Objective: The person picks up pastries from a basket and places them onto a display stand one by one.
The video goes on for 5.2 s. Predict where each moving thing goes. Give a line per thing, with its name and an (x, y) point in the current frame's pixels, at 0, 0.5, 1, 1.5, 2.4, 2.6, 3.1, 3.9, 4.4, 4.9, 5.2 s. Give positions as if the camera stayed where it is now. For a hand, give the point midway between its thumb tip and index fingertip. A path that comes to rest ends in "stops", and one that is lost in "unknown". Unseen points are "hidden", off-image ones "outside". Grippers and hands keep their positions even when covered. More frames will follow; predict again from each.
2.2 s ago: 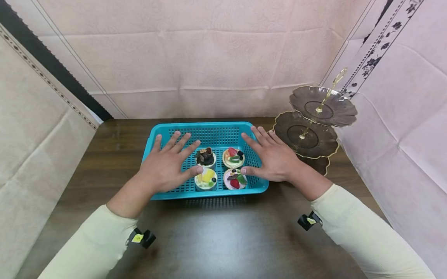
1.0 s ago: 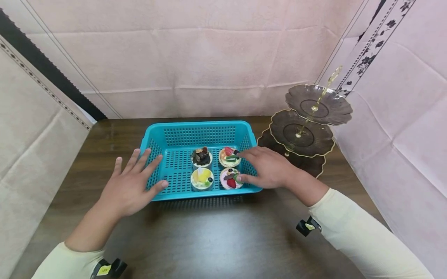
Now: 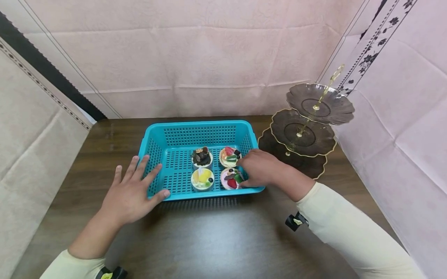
pink-frosted cupcake with red berry and green leaf: (232, 180) (232, 180) (230, 179) (230, 179) (228, 176) (227, 172) (229, 160) (248, 143) (265, 130) (288, 116) (299, 111)
right hand: (237, 177) (236, 180) (236, 181) (235, 179) (228, 175) (227, 170) (229, 160) (249, 145) (267, 133) (287, 120) (299, 115)

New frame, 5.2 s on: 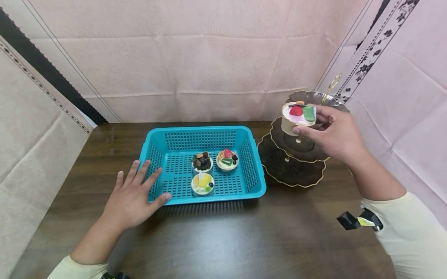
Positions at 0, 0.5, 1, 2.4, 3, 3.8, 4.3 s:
pink-frosted cupcake with red berry and green leaf: (298, 117) (313, 110) stops
right hand: (298, 121) (313, 114) (317, 111) (314, 113) (337, 94) (278, 132) (247, 153)

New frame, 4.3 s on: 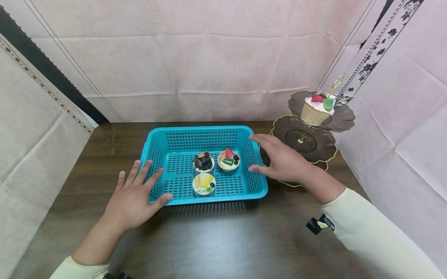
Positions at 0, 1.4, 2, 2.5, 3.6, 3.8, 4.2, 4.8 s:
cream cupcake with mixed fruit topping: (229, 160) (229, 160) (229, 160) (227, 160) (224, 151) (225, 150) (229, 145) (240, 141)
right hand: (248, 153) (229, 162) (229, 163) (229, 164) (223, 153) (224, 151) (229, 147) (241, 143)

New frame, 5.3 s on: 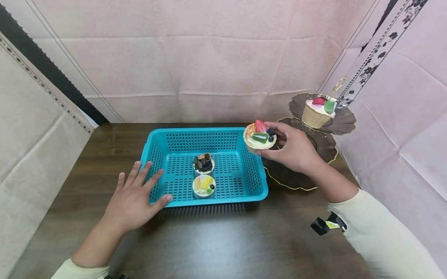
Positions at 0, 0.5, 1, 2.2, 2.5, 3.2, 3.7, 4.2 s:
cream cupcake with mixed fruit topping: (260, 137) (275, 134) (293, 125) (344, 107) (360, 104) (361, 110) (352, 111) (352, 111)
right hand: (260, 139) (274, 135) (290, 128) (345, 112) (360, 110) (363, 115) (354, 114) (353, 113)

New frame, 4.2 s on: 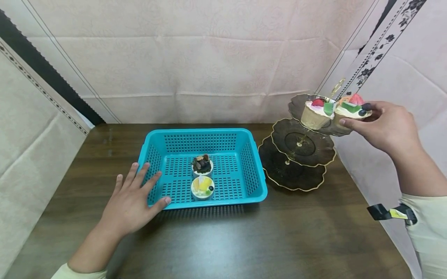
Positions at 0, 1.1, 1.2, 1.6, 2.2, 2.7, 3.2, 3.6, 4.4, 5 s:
right hand: (352, 114) (344, 112) (345, 112) (346, 112) (359, 108) (342, 117) (275, 157) (246, 169) (223, 178) (213, 184)

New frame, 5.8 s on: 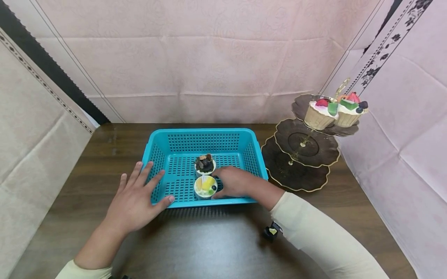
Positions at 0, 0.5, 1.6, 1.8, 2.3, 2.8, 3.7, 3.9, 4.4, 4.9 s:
cupcake with yellow fruit topping: (205, 187) (205, 186) (210, 184) (215, 182) (221, 171) (232, 165) (266, 157) (274, 156) (288, 153) (305, 152)
right hand: (209, 187) (208, 187) (210, 185) (214, 182) (221, 171) (234, 164) (268, 158) (277, 157) (291, 155) (307, 156)

